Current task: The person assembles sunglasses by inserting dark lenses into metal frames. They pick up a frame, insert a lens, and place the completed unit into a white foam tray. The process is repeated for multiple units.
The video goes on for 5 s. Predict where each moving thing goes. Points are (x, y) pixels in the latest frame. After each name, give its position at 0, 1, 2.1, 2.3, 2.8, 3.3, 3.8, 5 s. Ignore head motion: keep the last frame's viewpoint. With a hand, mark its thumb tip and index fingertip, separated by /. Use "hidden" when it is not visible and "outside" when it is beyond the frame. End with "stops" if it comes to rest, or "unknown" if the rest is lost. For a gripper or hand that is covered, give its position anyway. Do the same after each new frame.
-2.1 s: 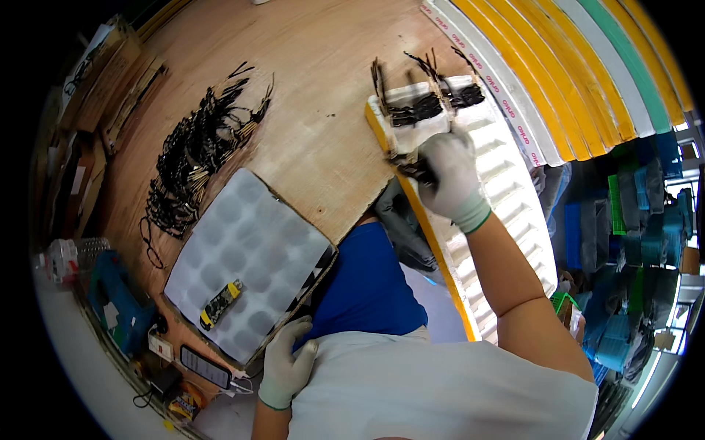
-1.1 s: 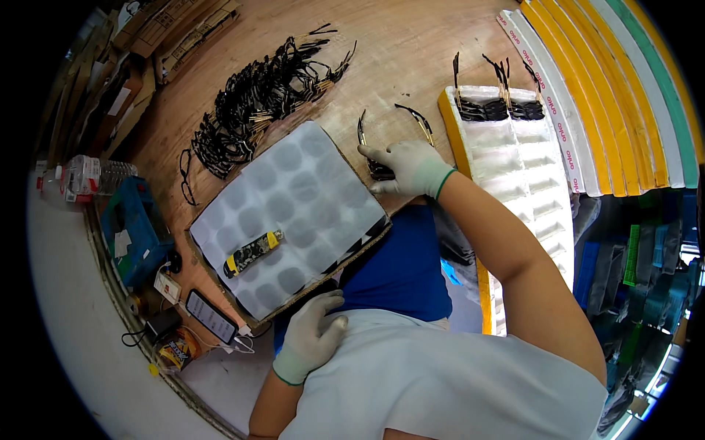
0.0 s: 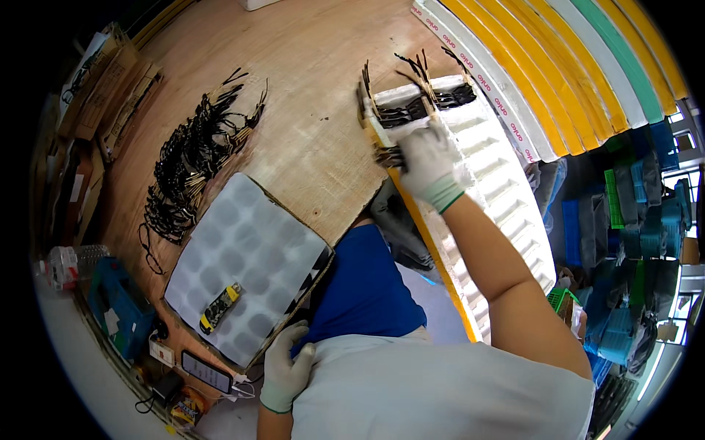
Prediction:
stack of black and gold sunglasses: (399, 154) (416, 145) stops
yellow and black utility knife: (220, 308) (220, 302) (243, 339) (242, 343) (228, 365) stops
thin white paper sheet: (247, 267) (246, 264) (432, 197) (425, 169) (410, 196) hidden hidden hidden
left hand: (310, 347)/(304, 332) (221, 315)/(210, 299) (252, 342)/(235, 329) (258, 352)/(241, 341) (291, 368)/(276, 356) (283, 380)/(269, 368) (276, 397)/(258, 380) (167, 290)/(172, 286)
right hand: (409, 162)/(399, 147) (295, 279)/(303, 256) (454, 208)/(452, 186) (426, 205)/(449, 168) (388, 212)/(400, 186) (385, 218)/(399, 206) (348, 242)/(350, 216) (244, 354)/(230, 347)

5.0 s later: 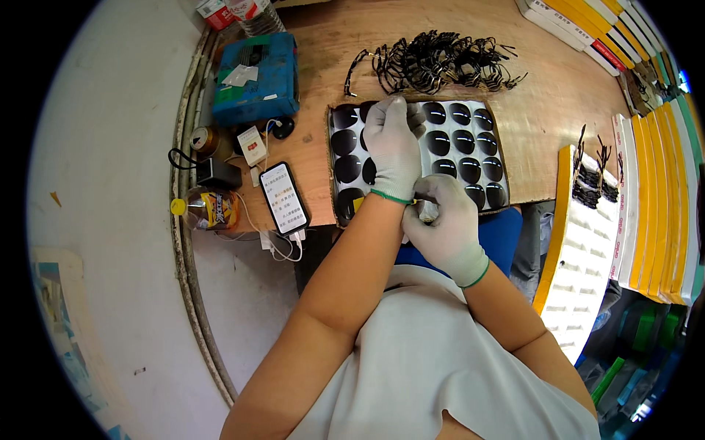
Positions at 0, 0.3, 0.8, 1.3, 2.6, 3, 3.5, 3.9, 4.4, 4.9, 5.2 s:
left hand: (395, 100)/(400, 103) (395, 100)/(402, 106) (429, 107)/(468, 124) (465, 125)/(469, 134) (365, 80)/(416, 73) (498, 249)/(500, 225) (499, 250)/(490, 257) (504, 215)/(504, 205) (493, 205)/(486, 184) (488, 245)/(484, 233) (368, 229)/(365, 227)
right hand: (416, 204)/(417, 187) (422, 189)/(420, 178) (420, 244)/(429, 232) (424, 184)/(435, 174) (392, 254)/(386, 234) (499, 137)/(488, 132) (500, 144)/(471, 140) (471, 127)/(461, 127) (521, 103)/(507, 95) (564, 146)/(526, 108) (490, 219)/(481, 226)

